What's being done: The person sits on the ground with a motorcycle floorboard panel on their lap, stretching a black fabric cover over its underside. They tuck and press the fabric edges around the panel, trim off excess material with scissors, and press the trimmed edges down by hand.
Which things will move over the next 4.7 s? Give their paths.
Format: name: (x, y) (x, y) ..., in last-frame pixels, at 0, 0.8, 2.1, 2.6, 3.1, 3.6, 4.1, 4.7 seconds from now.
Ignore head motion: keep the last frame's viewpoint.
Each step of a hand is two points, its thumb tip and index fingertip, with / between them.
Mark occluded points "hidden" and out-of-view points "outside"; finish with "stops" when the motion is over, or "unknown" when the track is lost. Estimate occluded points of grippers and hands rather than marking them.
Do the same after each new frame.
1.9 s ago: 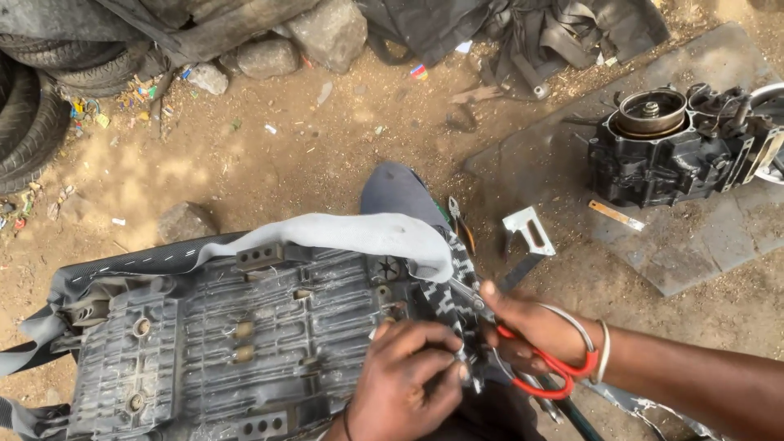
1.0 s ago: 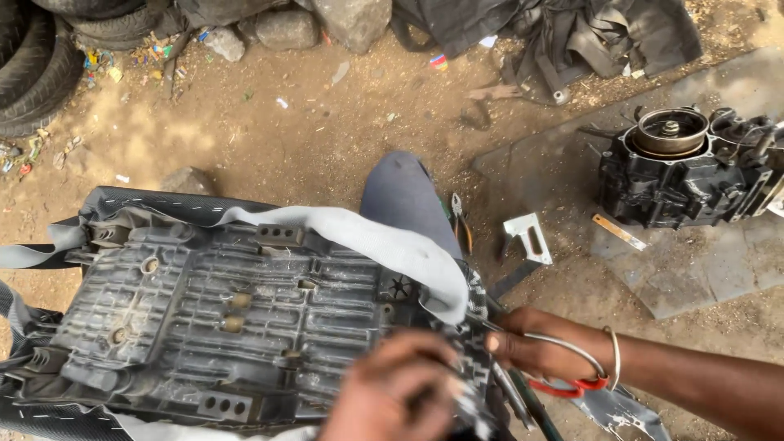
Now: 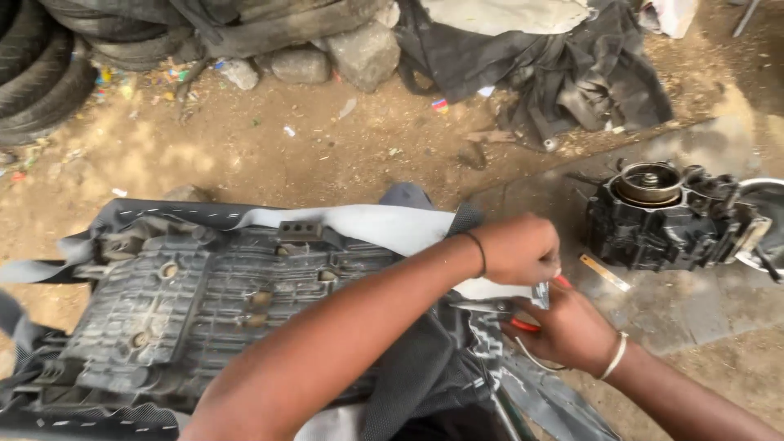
motorcycle seat panel with black fabric cover: (251, 318) (263, 311) (315, 302) (300, 305) (302, 304) (312, 298) (300, 300) (303, 299)
red-handled scissors: (521, 312) (522, 316) (558, 284) (548, 275) (549, 271) (536, 245) (531, 259) (523, 260)
left hand: (550, 266)/(534, 265) (555, 254)/(543, 252) (488, 247)/(492, 228) (501, 237)/(500, 224) (496, 221)/(496, 205) (493, 223)/(508, 221) (495, 220)/(503, 213) (493, 218)/(497, 210)
right hand: (508, 331)/(511, 306) (496, 337)/(520, 314) (532, 306)/(556, 249) (522, 293)/(548, 238) (526, 284)/(564, 243) (514, 276)/(526, 210) (516, 291)/(513, 221) (509, 280)/(517, 235)

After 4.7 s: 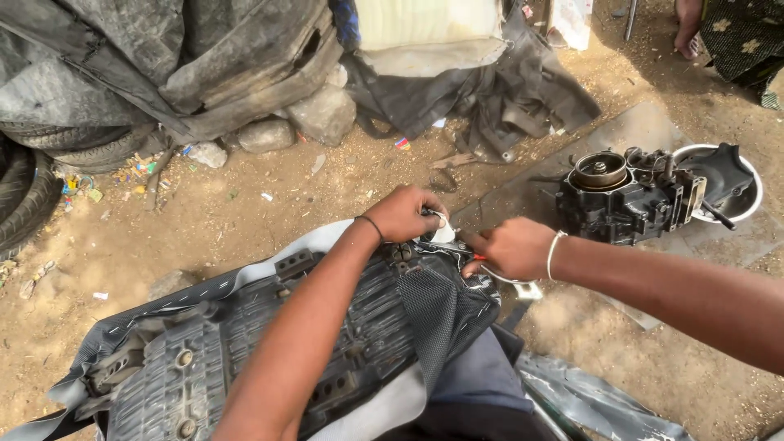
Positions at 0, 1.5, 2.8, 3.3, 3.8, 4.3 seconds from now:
motorcycle seat panel with black fabric cover: (279, 345) (302, 356) (320, 325) (311, 303) (331, 334) (328, 363)
red-handled scissors: (475, 255) (468, 243) (498, 299) (537, 320) (584, 347) (537, 323)
left hand: (439, 224)/(442, 216) (489, 190)/(490, 183) (581, 177)/(575, 166) (452, 279)/(415, 225) outside/(396, 412) (438, 400)/(424, 362)
right hand: (467, 276)/(466, 234) (455, 266)/(464, 229) (477, 306)/(494, 293) outside/(460, 428) (593, 391)/(558, 318) (545, 370)/(504, 295)

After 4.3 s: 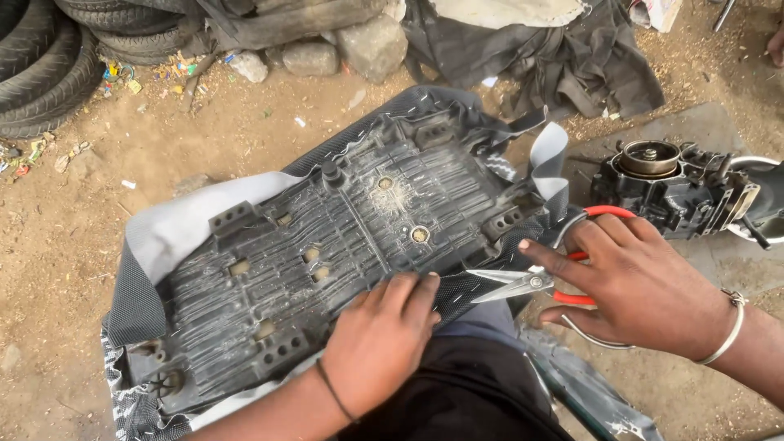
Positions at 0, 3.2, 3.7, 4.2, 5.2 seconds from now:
motorcycle seat panel with black fabric cover: (337, 263) (376, 202) (376, 202) (340, 234) (354, 170)
red-handled scissors: (551, 279) (418, 317) (665, 123) (610, 150) (508, 201)
left hand: (435, 320)/(431, 282) outside (227, 406)/(219, 397) (179, 342)/(130, 347) (515, 264)/(547, 239)
right hand: (547, 326)/(525, 246) (421, 339)/(408, 288) (651, 112)/(657, 125) (574, 147)/(570, 140) (504, 233)/(510, 201)

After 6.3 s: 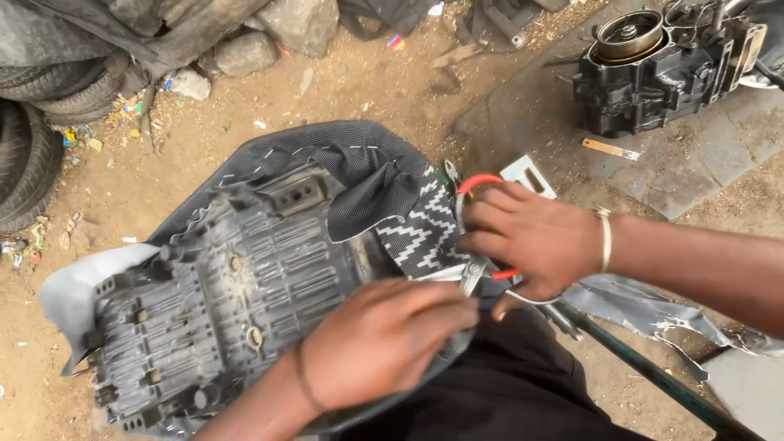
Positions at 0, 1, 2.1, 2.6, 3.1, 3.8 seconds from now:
motorcycle seat panel with black fabric cover: (263, 282) (254, 284) (250, 280) (255, 288) (294, 244) (292, 236)
red-handled scissors: (480, 257) (460, 249) (467, 291) (492, 267) (551, 63) (460, 73)
left hand: (437, 335)/(466, 314) (424, 249)/(425, 234) (464, 169)/(461, 146) (311, 217)/(304, 204) (361, 411)/(349, 398) (420, 365)/(430, 346)
right hand: (503, 323)/(461, 241) (500, 336)/(458, 257) (505, 350)/(475, 271) (507, 325)/(455, 247) (503, 77)/(518, 47) (427, 69)/(437, 78)

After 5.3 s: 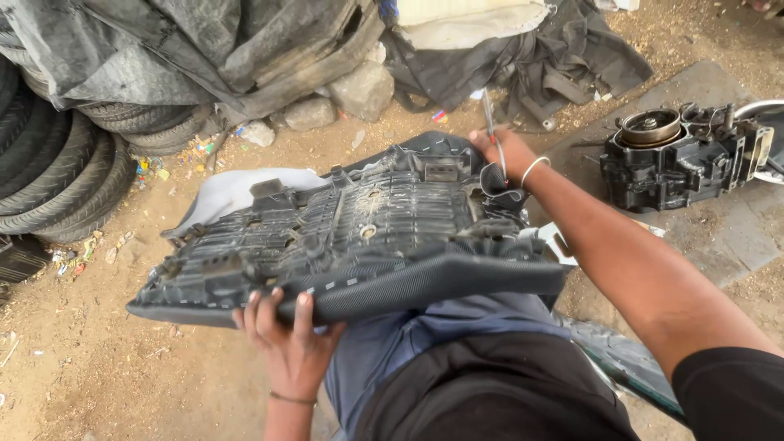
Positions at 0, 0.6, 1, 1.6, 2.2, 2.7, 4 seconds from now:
motorcycle seat panel with black fabric cover: (349, 239) (359, 252) (346, 257) (335, 233) (314, 235) (319, 250) (310, 182)
red-handled scissors: (494, 135) (512, 130) (526, 126) (532, 361) (501, 328) stops
left hand: (347, 313)/(304, 294) (326, 310)/(293, 222) (438, 261)/(352, 174) (491, 146)/(430, 89) (456, 108)/(435, 89) (438, 108)/(431, 99) (156, 202)/(166, 221)
right hand: (472, 133)/(480, 140) (479, 164)/(470, 171) (504, 135)/(502, 135) (541, 363)/(522, 331) (427, 219)/(463, 94) (413, 193)/(447, 74) (453, 132)/(416, 150)

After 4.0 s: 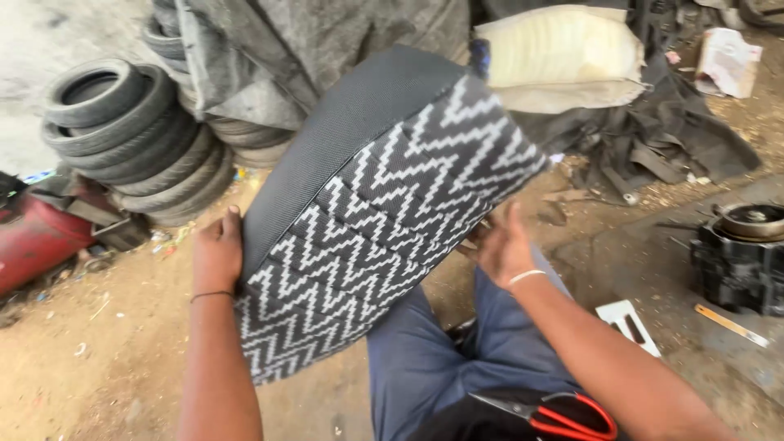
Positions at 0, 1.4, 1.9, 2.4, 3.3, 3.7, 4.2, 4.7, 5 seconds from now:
motorcycle seat panel with black fabric cover: (368, 214) (378, 189) (400, 296) (400, 300) (400, 309) (373, 333) (361, 326) stops
red-handled scissors: (551, 419) (551, 419) (551, 419) (493, 421) (658, 331) (609, 347) (585, 365) (596, 355) (578, 358)
left hand: (234, 207)/(236, 225) (3, 143)/(71, 95) unknown
right hand: (519, 199)/(475, 207) (302, 324)/(305, 266) (379, 422)/(355, 392) outside/(502, 406) (680, 414)/(646, 311) (629, 395)/(602, 329) (598, 395)/(597, 342) (609, 412)/(586, 332) (601, 420)/(586, 348)

